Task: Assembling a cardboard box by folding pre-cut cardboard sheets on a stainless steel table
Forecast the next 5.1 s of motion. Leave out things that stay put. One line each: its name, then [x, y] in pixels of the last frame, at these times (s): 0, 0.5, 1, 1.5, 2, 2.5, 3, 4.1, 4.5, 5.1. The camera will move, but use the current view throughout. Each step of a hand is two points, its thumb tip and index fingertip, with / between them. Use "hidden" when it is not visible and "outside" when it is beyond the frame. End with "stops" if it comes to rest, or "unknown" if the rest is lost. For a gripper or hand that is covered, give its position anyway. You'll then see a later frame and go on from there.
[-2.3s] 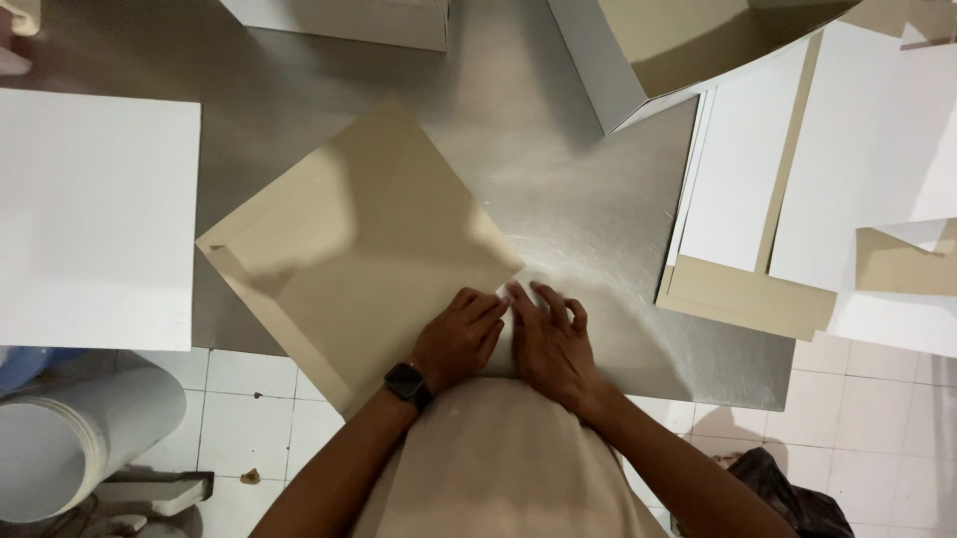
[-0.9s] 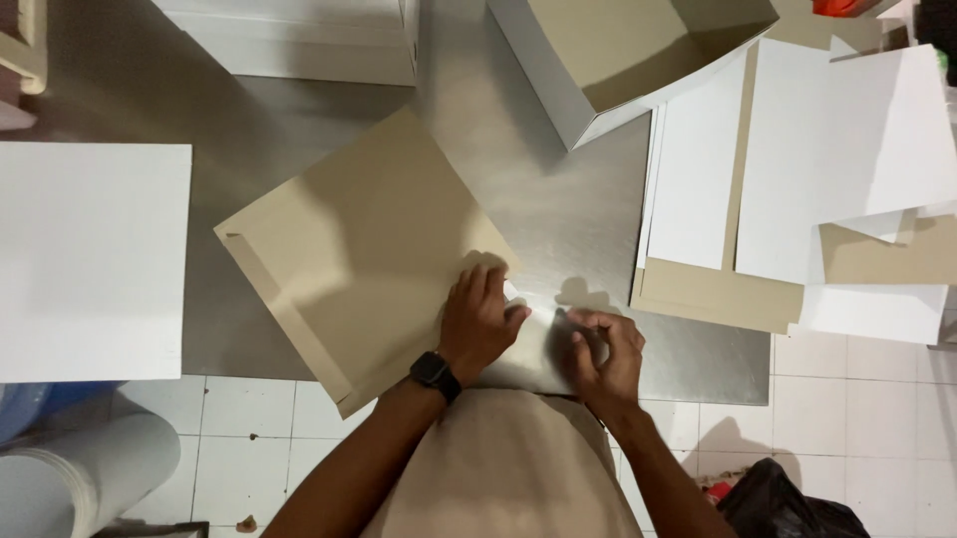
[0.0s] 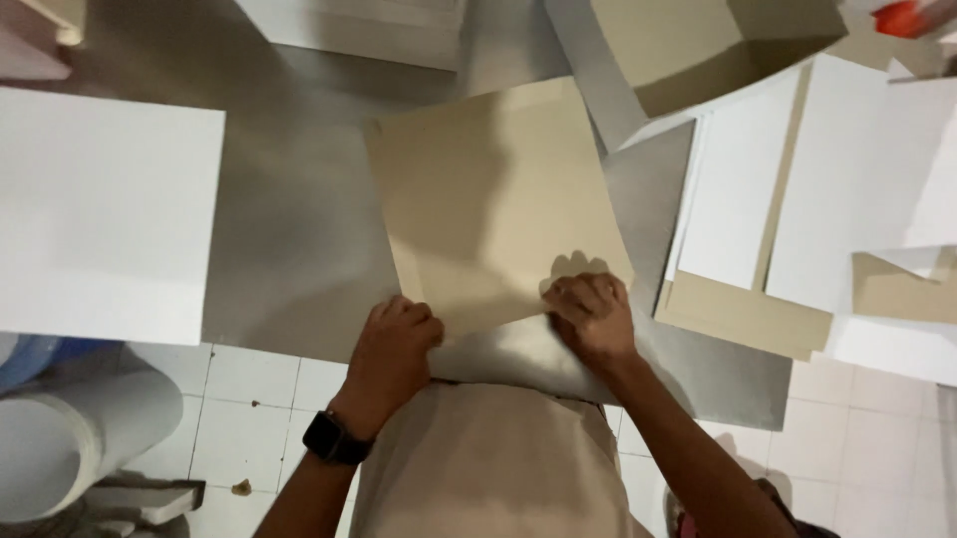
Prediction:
square brown cardboard sheet with edge flaps: [498, 209] [479, 213] [473, 203] [480, 193] [483, 191] [483, 187] [481, 188] [488, 195] [491, 188] [492, 182]
left hand: [420, 348]/[438, 343] [412, 341]/[409, 320] [413, 308]/[406, 312] [441, 296]/[431, 299] [441, 289]/[423, 285] [438, 291]/[413, 280] [426, 284]/[412, 281] [545, 296]/[530, 285] [527, 293]/[514, 264] [400, 277]/[374, 263]
right hand: [551, 307]/[547, 299] [522, 315]/[516, 318] [507, 297]/[506, 302] [507, 297]/[504, 294] [498, 288]/[490, 276] [497, 299]/[489, 272] [441, 294]/[438, 257] [565, 299]/[568, 258] stops

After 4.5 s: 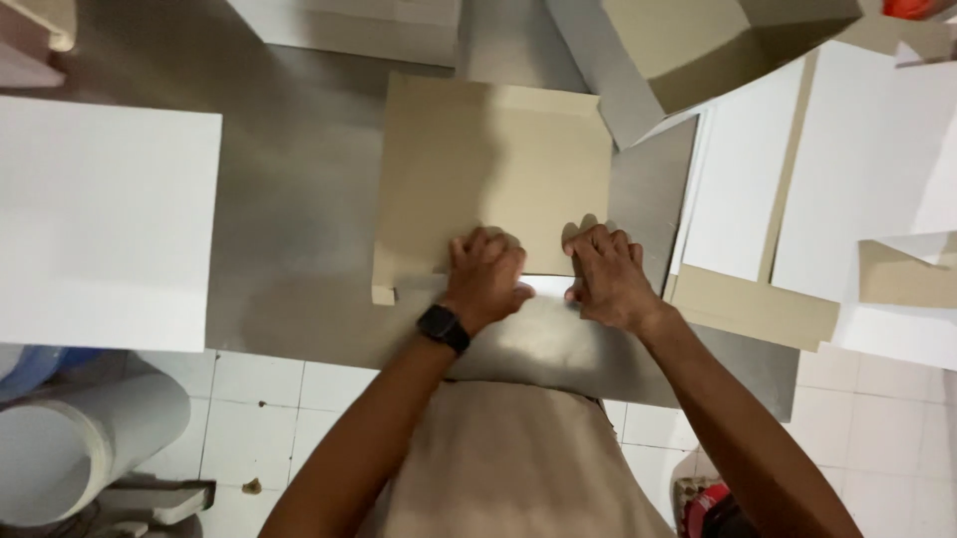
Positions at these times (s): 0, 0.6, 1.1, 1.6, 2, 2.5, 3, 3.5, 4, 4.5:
square brown cardboard sheet with edge flaps: [493, 190] [495, 184] [489, 181] [469, 174] [470, 173] [477, 175] [486, 186] [483, 195] [472, 207] [480, 214]
left hand: [533, 295]/[519, 266] [405, 283]/[379, 270] [396, 282]/[372, 270] [395, 283]/[373, 267] [385, 278]/[373, 267] [389, 280]/[371, 261] [545, 283]/[553, 275] [548, 296]/[550, 295] [556, 299]/[546, 312] [556, 320]/[554, 315]
right hand: [572, 303]/[571, 258] [567, 303]/[567, 258] [544, 300]/[539, 257] [450, 289]/[436, 243] [421, 286]/[408, 245] [577, 287]/[582, 250] [589, 315]/[591, 292] [610, 301]/[597, 298] [591, 284]/[585, 277] [586, 309]/[582, 273]

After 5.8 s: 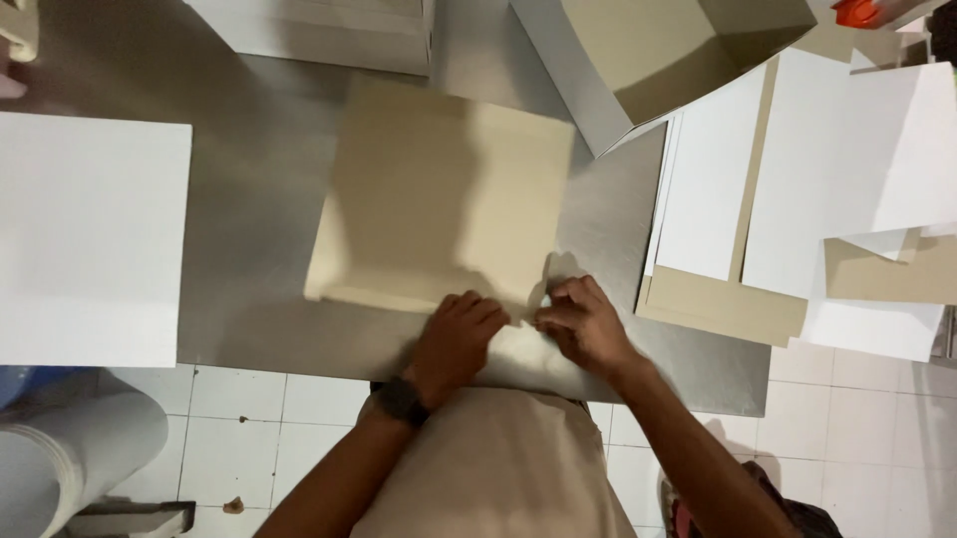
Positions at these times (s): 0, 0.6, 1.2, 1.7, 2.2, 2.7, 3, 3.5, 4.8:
square brown cardboard sheet with edge flaps: [441, 200] [360, 233] [393, 237] [399, 235] [399, 237] [404, 237] [406, 239] [398, 244] [403, 247]
left hand: [491, 332]/[503, 326] [305, 373]/[323, 369] [327, 367]/[344, 365] [355, 355]/[363, 351] [371, 357]/[367, 351] [369, 359]/[363, 346] [371, 359]/[365, 347] [373, 360]/[371, 348] [382, 402]/[388, 378]
right hand: [539, 324]/[532, 318] [520, 269]/[522, 244] [533, 262]/[545, 236] [548, 264]/[556, 230] [538, 277]/[556, 240] [543, 279]/[558, 250] [552, 277]/[557, 258] [527, 290]/[522, 301] [544, 290]/[555, 275]

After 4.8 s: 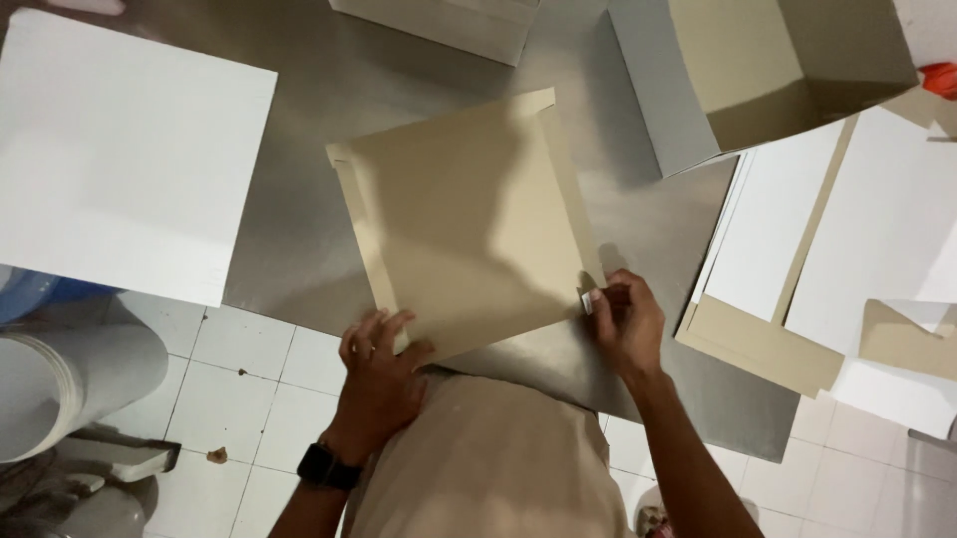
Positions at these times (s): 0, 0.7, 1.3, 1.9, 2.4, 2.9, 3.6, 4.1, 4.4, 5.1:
square brown cardboard sheet with edge flaps: [467, 226] [463, 217] [445, 203] [458, 190] [461, 184] [459, 180] [464, 174] stops
left hand: [419, 375]/[429, 352] [408, 353]/[416, 344] [393, 329]/[394, 332] [393, 306]/[398, 301] [414, 297]/[423, 293] [461, 288]/[466, 290] [423, 282]/[426, 288] [427, 273]/[425, 276] [453, 269]/[422, 272] [433, 267]/[393, 269]
right hand: [596, 294]/[610, 281] [568, 316]/[576, 284] [551, 296]/[544, 270] [547, 277]/[546, 281] [526, 282]/[529, 286] [486, 283]/[489, 285] [499, 275]/[497, 275] [500, 277]/[489, 266] [491, 278]/[488, 261] [486, 278]/[522, 254]

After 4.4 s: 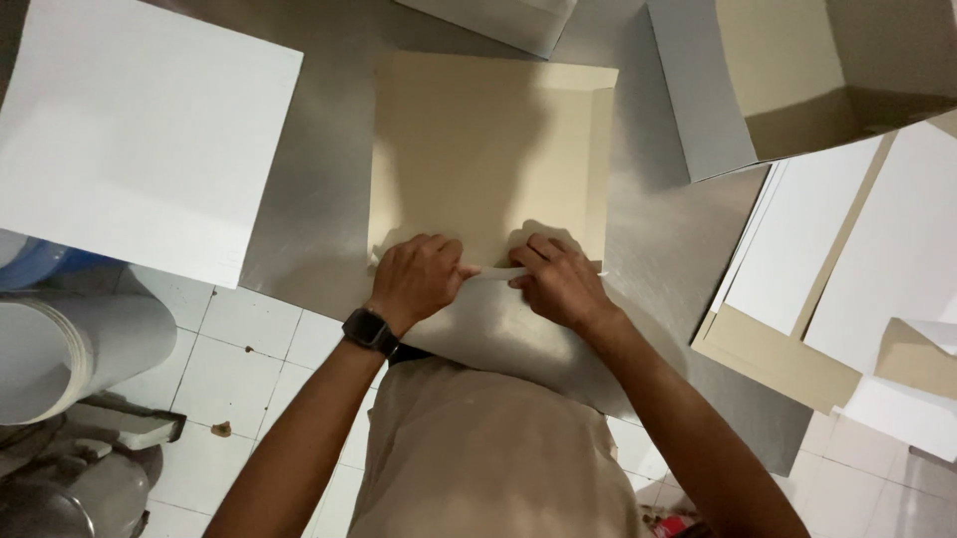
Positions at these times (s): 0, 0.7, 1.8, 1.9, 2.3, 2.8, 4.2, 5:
left hand: [479, 268]/[446, 268] [458, 264]/[417, 263] [451, 248]/[408, 241] [452, 248]/[407, 242] [450, 246]/[406, 240] [425, 251]/[407, 246] [394, 261]/[380, 247] [433, 265]/[419, 238]
right hand: [515, 277]/[513, 260] [511, 278]/[548, 255] [530, 256]/[546, 245] [532, 257]/[546, 246] [506, 268]/[506, 239] [442, 259]/[439, 230] [575, 276]/[575, 238] [523, 273]/[522, 234]

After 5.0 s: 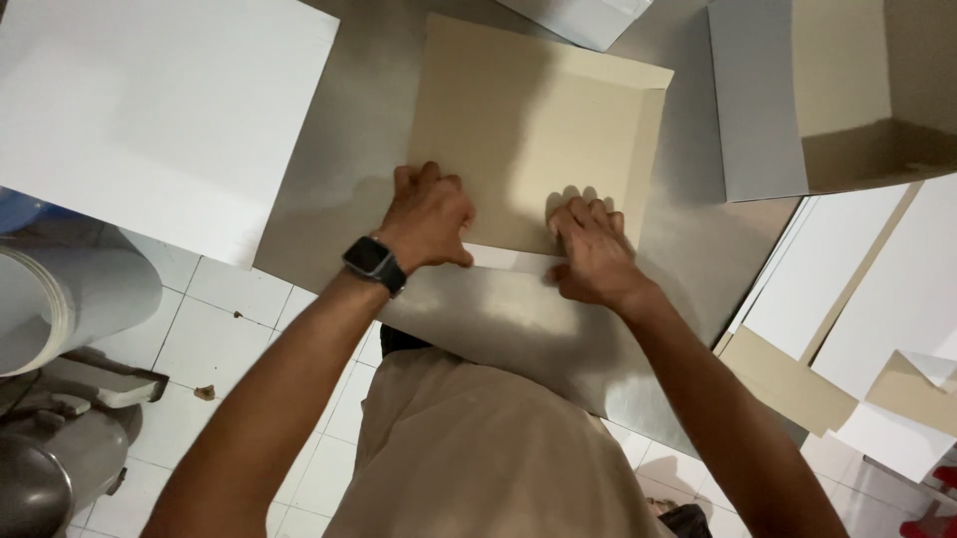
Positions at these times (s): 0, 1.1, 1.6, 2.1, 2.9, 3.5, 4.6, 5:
square brown cardboard sheet with edge flaps: [535, 151] [537, 158] [590, 190] [546, 225] [583, 221] [599, 232] [616, 213] [595, 196]
left hand: [464, 264]/[453, 235] [599, 289]/[601, 266] [620, 336]/[608, 320] [604, 377]/[573, 366] [579, 356]/[560, 375] [573, 359]/[558, 380] [536, 333]/[519, 336] [507, 318]/[499, 322]
right hand: [554, 278]/[558, 240] [654, 297]/[674, 287] [672, 335]/[643, 302] [621, 358]/[595, 346] [614, 361]/[604, 354] [620, 374]/[599, 381] [546, 339]/[545, 353] [524, 320]/[525, 328]

